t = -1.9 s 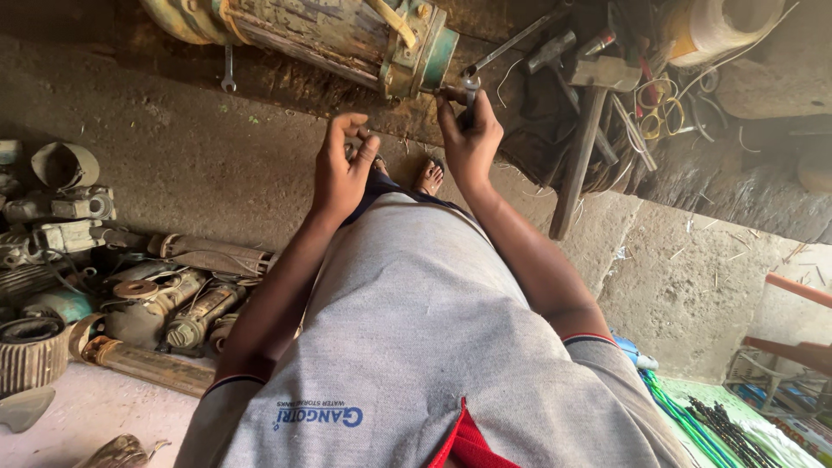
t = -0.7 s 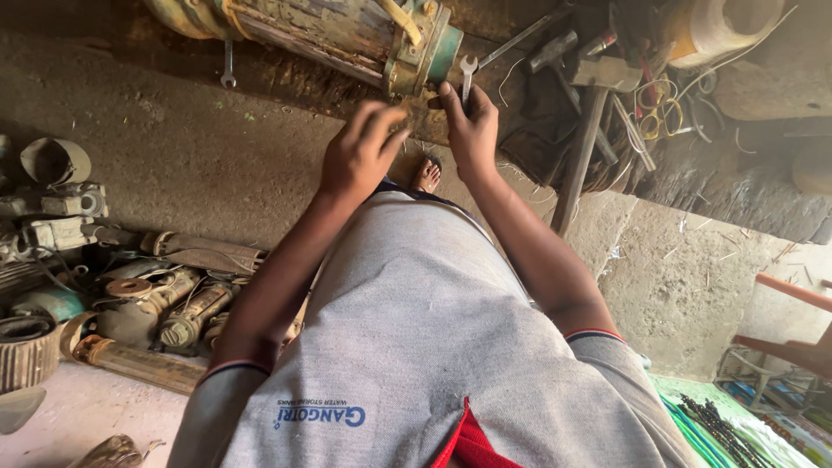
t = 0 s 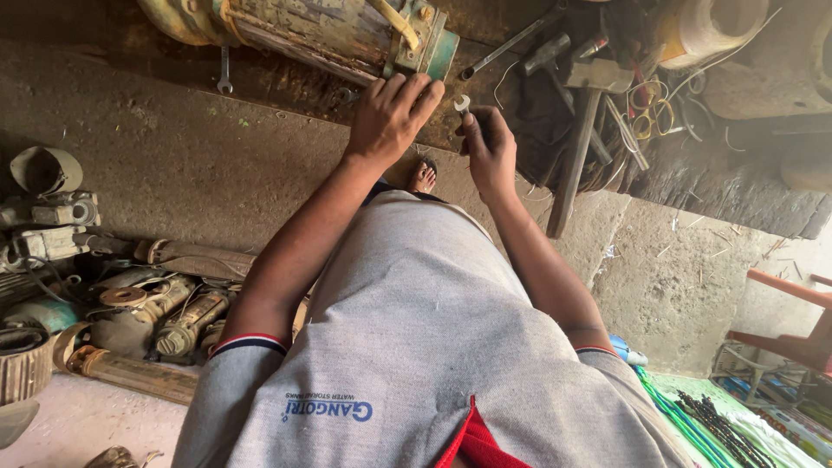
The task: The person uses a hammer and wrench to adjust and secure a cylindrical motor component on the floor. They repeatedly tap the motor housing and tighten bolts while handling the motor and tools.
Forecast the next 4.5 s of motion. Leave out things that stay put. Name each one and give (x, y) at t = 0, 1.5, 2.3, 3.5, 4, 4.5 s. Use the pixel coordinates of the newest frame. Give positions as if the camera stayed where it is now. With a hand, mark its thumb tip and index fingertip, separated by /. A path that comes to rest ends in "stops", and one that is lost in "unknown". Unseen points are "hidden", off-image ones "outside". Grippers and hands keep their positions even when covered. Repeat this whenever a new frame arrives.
small silver open-end wrench: (465, 117) (457, 102) (449, 100) (443, 102) (449, 105) (477, 118)
left hand: (420, 96)/(435, 83) (410, 13)/outside (418, 20)/outside outside outside outside
right hand: (466, 118)/(464, 116) (461, 101)/(460, 82) (464, 104)/(454, 83) (457, 105)/(452, 86) (464, 105)/(456, 86) (478, 124)/(477, 100)

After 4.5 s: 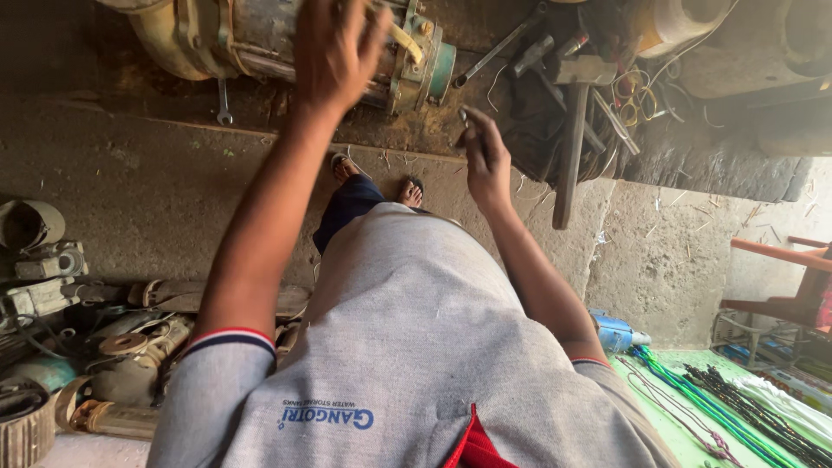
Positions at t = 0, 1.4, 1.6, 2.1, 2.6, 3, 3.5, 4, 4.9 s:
small silver open-end wrench: (467, 125) (455, 125) (476, 131) (469, 124) (438, 121) (438, 124) (442, 127) (476, 110) (452, 125)
left hand: (379, 17)/outside (420, 90)/(416, 88) (420, 91)/(415, 90) (426, 94)/(418, 90) (425, 97)/(426, 84) (427, 98)/(424, 85) (424, 100)/(422, 89) (426, 96)/(422, 88) (427, 93)/(429, 85)
right hand: (468, 130)/(465, 107) (442, 155)/(454, 131) (477, 134)/(473, 127) (458, 136)/(458, 128) (433, 138)/(430, 129) (431, 139)/(431, 129) (430, 134)/(435, 127) (467, 101)/(461, 100) (441, 116)/(443, 120)

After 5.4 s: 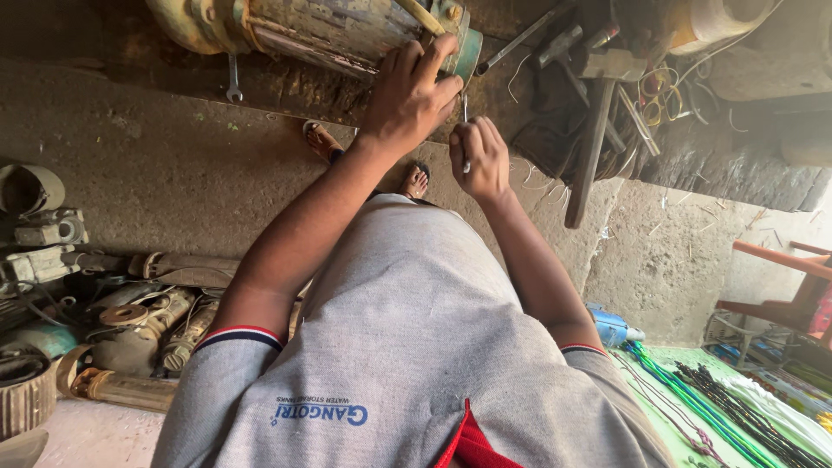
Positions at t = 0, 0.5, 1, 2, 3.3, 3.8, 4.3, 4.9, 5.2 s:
small silver open-end wrench: (465, 131) (458, 129) (459, 126) (478, 128) (467, 121) (472, 118) (489, 127) (459, 128) (470, 122)
left hand: (449, 96)/(446, 86) (453, 96)/(448, 82) (450, 97)/(449, 85) (447, 96)/(448, 83) (434, 83)/(453, 68) (437, 89)/(451, 76) (446, 90)/(446, 82) stops
right hand: (458, 133)/(461, 133) (447, 131)/(450, 126) (450, 130)/(452, 127) (474, 125)/(475, 127) (463, 99)/(464, 87) (465, 99)/(466, 86) (485, 120)/(479, 118) (454, 136)/(456, 121) (464, 110)/(465, 115)

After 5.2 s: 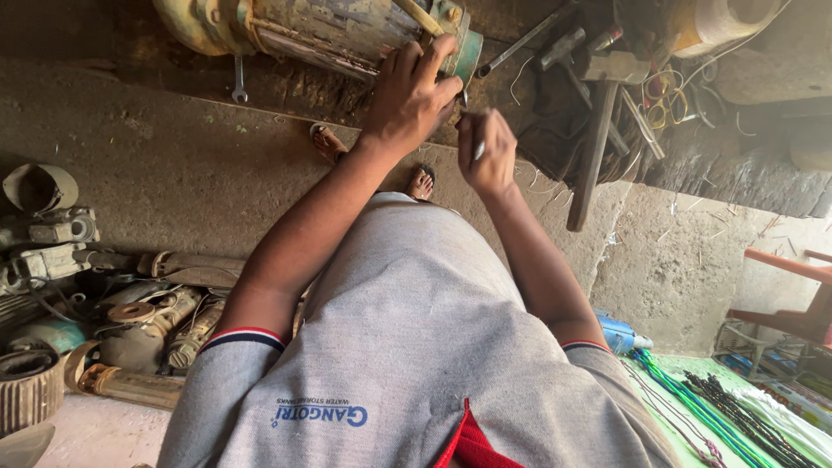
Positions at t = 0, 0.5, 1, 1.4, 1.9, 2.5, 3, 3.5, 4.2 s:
small silver open-end wrench: (472, 125) (466, 135) (459, 130) (488, 109) (477, 134) (468, 132) (500, 77) (468, 131) (492, 125)
right hand: (465, 113)/(467, 117) (460, 136)/(463, 127) (453, 133)/(457, 122) (479, 99)/(483, 95) (470, 127)/(474, 124) (461, 127)/(467, 117) (489, 71)/(486, 75) (462, 128)/(467, 117) (486, 114)/(481, 111)

